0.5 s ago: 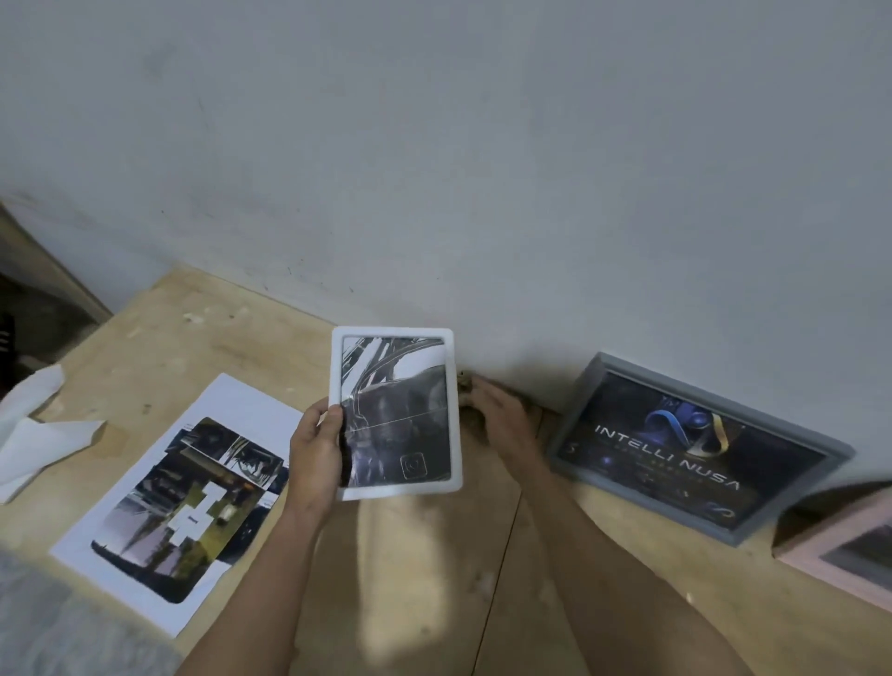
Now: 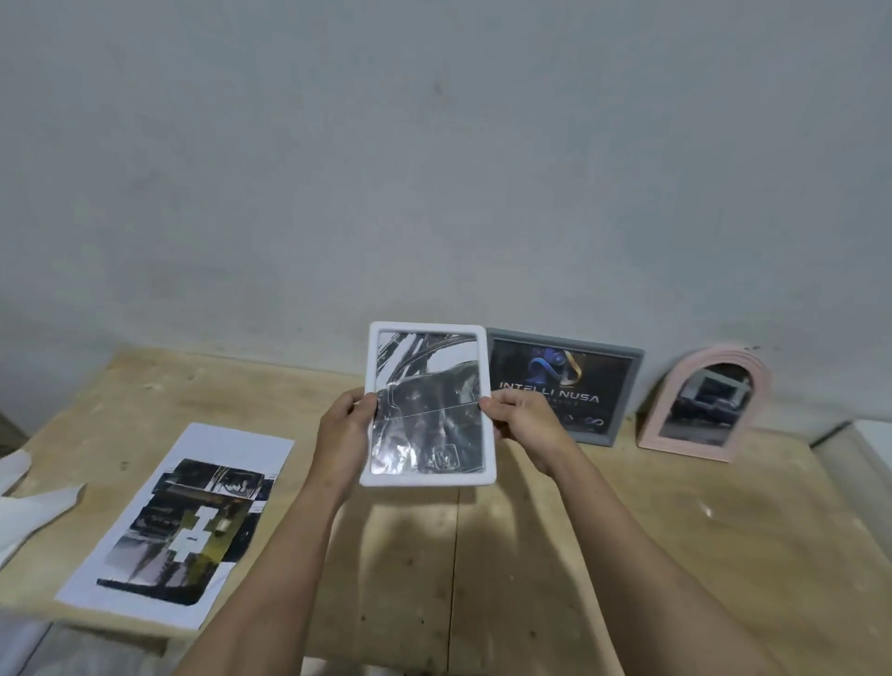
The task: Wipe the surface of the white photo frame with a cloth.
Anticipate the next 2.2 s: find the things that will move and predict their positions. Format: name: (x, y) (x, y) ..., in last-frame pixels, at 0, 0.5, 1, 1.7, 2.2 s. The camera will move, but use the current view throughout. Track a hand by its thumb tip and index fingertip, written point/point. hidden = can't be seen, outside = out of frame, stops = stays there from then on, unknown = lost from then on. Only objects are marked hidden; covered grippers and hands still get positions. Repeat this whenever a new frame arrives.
white photo frame: (428, 404) (653, 423) outside outside (851, 438)
left hand: (371, 398)/(385, 400) (595, 400)/(598, 423) (843, 423)/(854, 434) (845, 419)/(850, 415) (801, 423)/(803, 415)
right hand: (480, 403)/(480, 417) (712, 426)/(704, 441) outside outside outside/(887, 461)

